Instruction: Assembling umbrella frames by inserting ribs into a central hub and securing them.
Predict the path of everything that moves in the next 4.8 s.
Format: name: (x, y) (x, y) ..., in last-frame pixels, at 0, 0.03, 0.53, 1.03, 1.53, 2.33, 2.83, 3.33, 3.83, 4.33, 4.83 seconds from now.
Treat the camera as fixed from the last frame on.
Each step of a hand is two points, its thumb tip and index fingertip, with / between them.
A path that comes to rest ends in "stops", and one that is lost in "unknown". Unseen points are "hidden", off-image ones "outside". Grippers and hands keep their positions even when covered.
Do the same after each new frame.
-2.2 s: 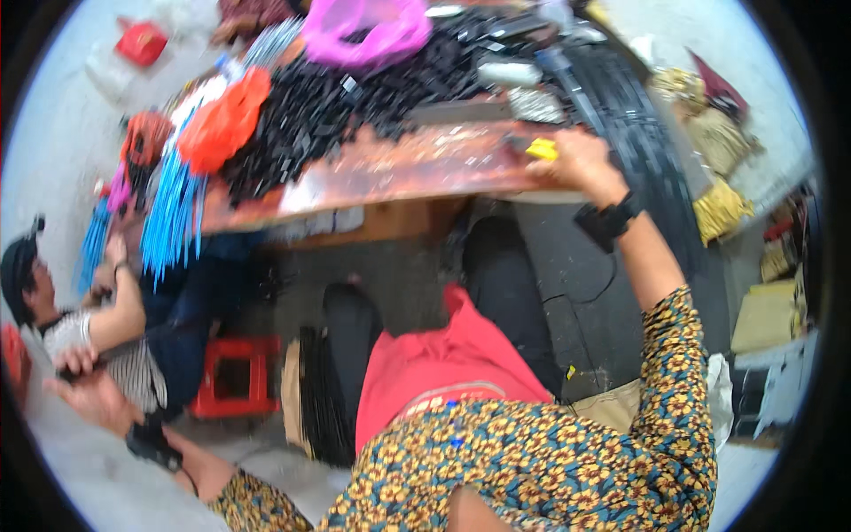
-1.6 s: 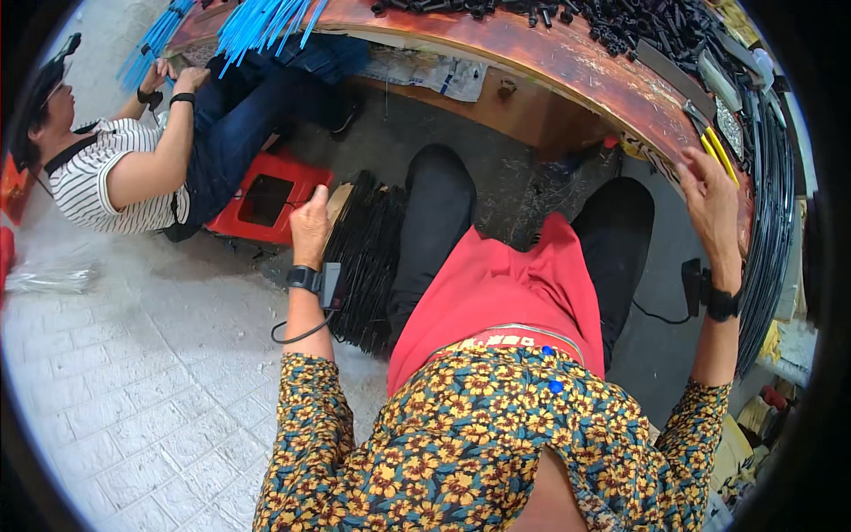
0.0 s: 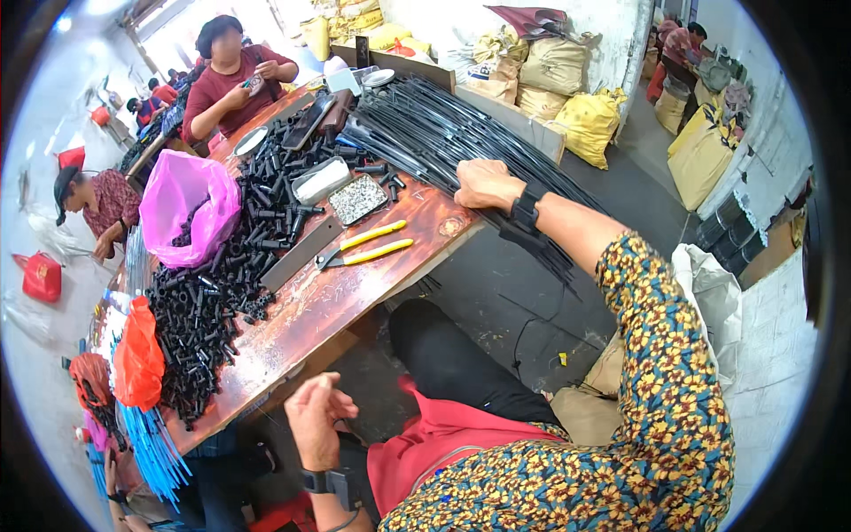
bunch of black umbrella ribs: hidden hidden hidden hidden hidden (472, 98) (430, 45) (399, 153) (213, 319) (207, 377) (196, 359)
left hand: (323, 380)/(338, 378) (327, 384)/(342, 383) (330, 433)/(342, 430) (325, 424)/(338, 422) (326, 422)/(337, 419) (309, 417)/(321, 415) (324, 408)/(335, 404) (295, 403)/(306, 397) (264, 365)/(295, 345) (200, 362)/(206, 312) (206, 364)/(185, 280)
right hand: (468, 193)/(471, 190) (467, 193)/(470, 191) (464, 146)/(479, 153) (447, 125)/(454, 139) (475, 192)/(484, 189) (463, 117)/(479, 131) (404, 24)/(401, 54) (368, 158)/(380, 175) (302, 341)/(311, 349) (322, 429)/(319, 416) (296, 390)/(301, 389)

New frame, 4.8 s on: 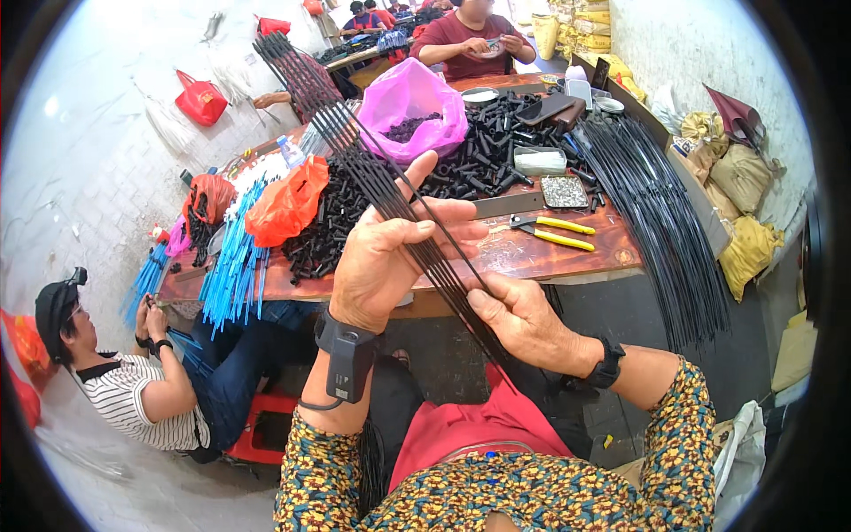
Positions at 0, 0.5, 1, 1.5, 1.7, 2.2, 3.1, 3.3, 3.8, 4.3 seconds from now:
bunch of black umbrella ribs: (403, 221) (409, 224) (421, 220) (445, 237) (435, 265) (402, 225) (463, 231) (458, 194) (444, 180) (473, 201)
left hand: (427, 226)/(433, 160) (440, 231)/(456, 180) unknown
right hand: (467, 295)/(462, 299) (476, 296)/(486, 300) (460, 292)/(469, 301) (471, 293)/(483, 301) (451, 371)/(463, 347) (621, 245)/(635, 239) (545, 186)/(535, 184) (503, 254)/(501, 240) (492, 275)/(477, 272) (493, 324)/(475, 323)

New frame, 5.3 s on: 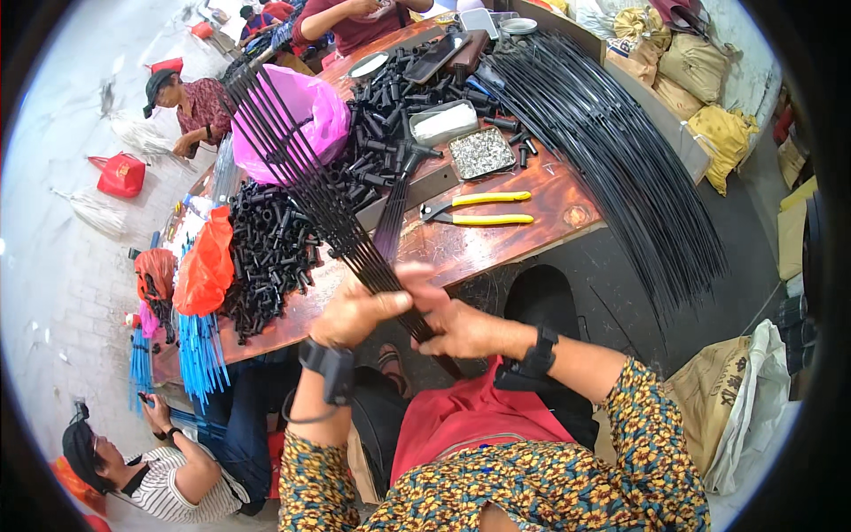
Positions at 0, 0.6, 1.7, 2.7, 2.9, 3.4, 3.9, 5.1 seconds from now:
yellow-handled pliers: (479, 209) (479, 209) (474, 207) (532, 211) stops
bunch of black umbrella ribs: (359, 253) (411, 279) (410, 277) (392, 248) (368, 241) (365, 232) (382, 263) (393, 288)
thin silver wire: hidden hidden hidden hidden hidden hidden (423, 117) (361, 196)
left hand: (408, 302)/(427, 268) (340, 291)/(333, 230) (352, 218)/(372, 203) (381, 271)/(399, 253) (377, 278)/(392, 261) (382, 270)/(396, 247) (366, 219)/(385, 204) (365, 216)/(387, 202)
right hand: (423, 351)/(418, 340) (446, 320)/(453, 314) (471, 251)/(480, 244) (423, 212)/(440, 209) (432, 177)/(443, 172) (450, 115)/(451, 116) (424, 111)/(430, 114) (411, 188)/(384, 190)

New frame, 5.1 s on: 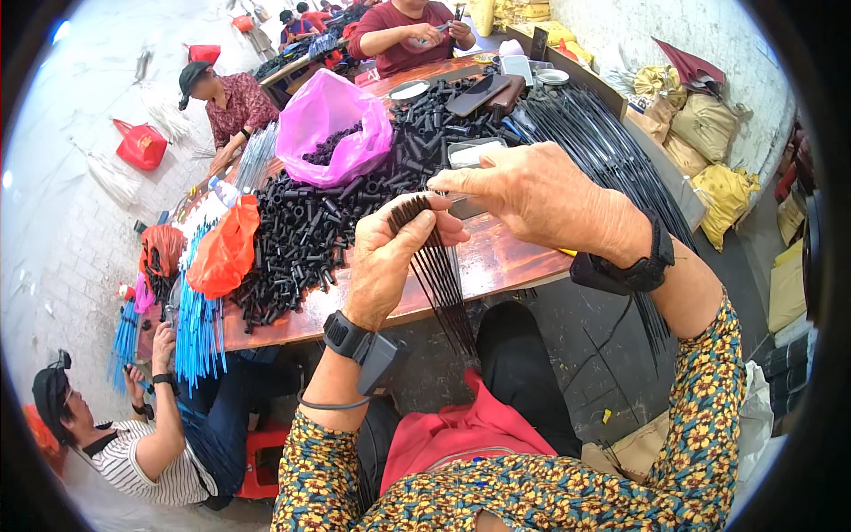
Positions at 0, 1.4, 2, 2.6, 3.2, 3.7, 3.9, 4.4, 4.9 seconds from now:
bunch of black umbrella ribs: (440, 282) (436, 283) (438, 287) (437, 281) (436, 279) (438, 282) (434, 279) (439, 287) (442, 262)
thin silver wire: (431, 192) (427, 192) (432, 200) (417, 208) (411, 209) (413, 209) (403, 211) (397, 212) (414, 371)
left hand: (428, 212)/(446, 204) (432, 216)/(446, 199) (439, 229)/(447, 211) (440, 228)/(445, 209) (435, 224)/(443, 214) (438, 223)/(451, 222) (429, 216)/(446, 211) (429, 220)/(436, 205) (452, 269)/(442, 226)
right hand: (476, 193)/(451, 191) (482, 177)/(433, 183) (457, 199)/(439, 196) (465, 192)/(410, 197) (463, 195)/(407, 200) (436, 200)/(397, 167) (437, 195)/(404, 137) (410, 301)/(417, 279) (428, 335)/(423, 323)

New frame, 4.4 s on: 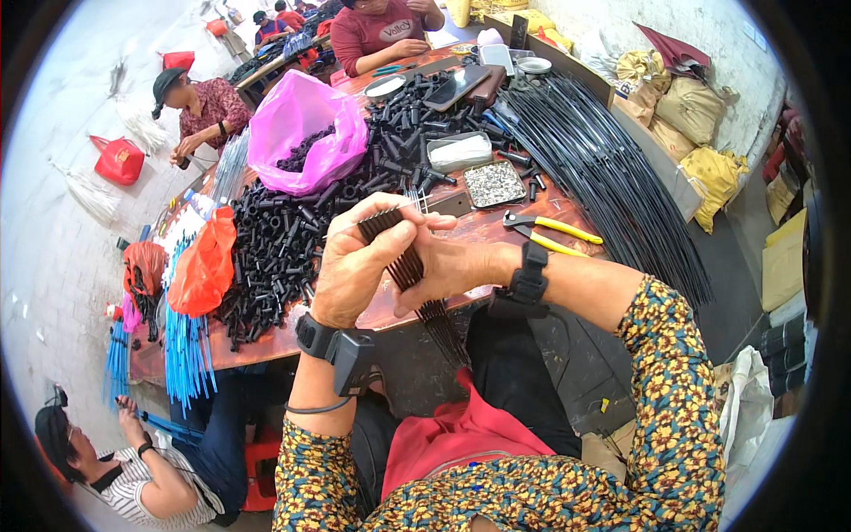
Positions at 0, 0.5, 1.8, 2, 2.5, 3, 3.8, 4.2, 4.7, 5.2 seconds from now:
bunch of black umbrella ribs: (425, 299) (428, 268) (432, 272) (437, 270) (437, 272) (446, 309) stops
thin silver wire: (376, 221) (405, 384) (431, 330) (424, 327) (422, 314) (449, 466) (456, 460) (438, 380) (464, 371) (463, 384)
left hand: (410, 230)/(418, 213) (439, 273)/(426, 228) (442, 258)/(424, 221) (443, 262)/(426, 223) (431, 254)/(418, 218) (448, 266)/(428, 223) (456, 264)/(429, 221) (460, 270)/(434, 225) (463, 274)/(436, 227) unknown
right hand: (396, 314)/(402, 288) (417, 347)/(412, 334) (439, 336)/(441, 321) (441, 336)/(443, 320) (436, 335)/(443, 316) (453, 355)/(455, 345) (467, 362)/(446, 340) (473, 153)/(473, 149) (474, 135)/(472, 135) (414, 188)/(406, 188)

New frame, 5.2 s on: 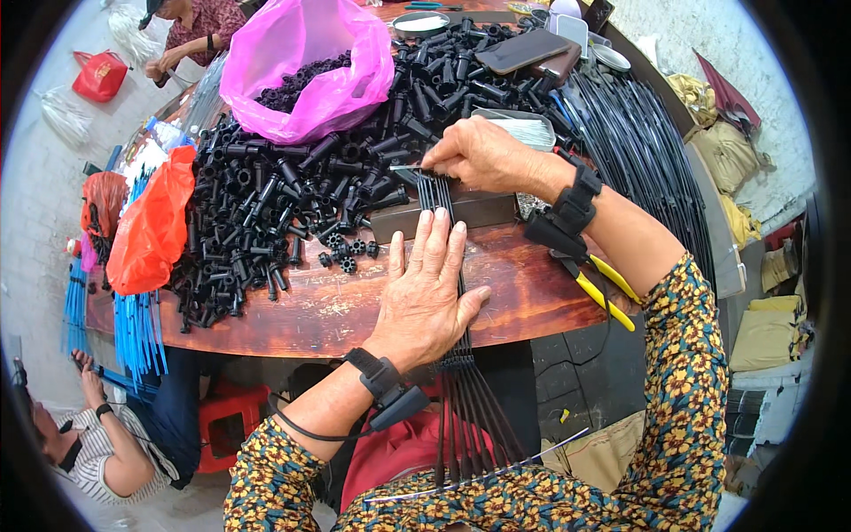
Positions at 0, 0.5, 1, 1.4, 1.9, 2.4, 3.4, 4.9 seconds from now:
thin silver wire: (458, 434) (454, 449) (449, 464) (436, 469) (436, 469) (442, 465) (441, 466) (481, 461)
thin silver wire: (412, 168) (408, 172) (446, 173) (440, 176) (441, 176) (439, 175) (441, 176) (435, 172)
right hand: (439, 164)/(427, 161) (438, 163)/(416, 161) (502, 176)/(467, 171) (499, 183)/(459, 173) (502, 182)/(460, 174) (488, 184)/(452, 172) (484, 181)/(449, 171) (479, 163)/(449, 159)

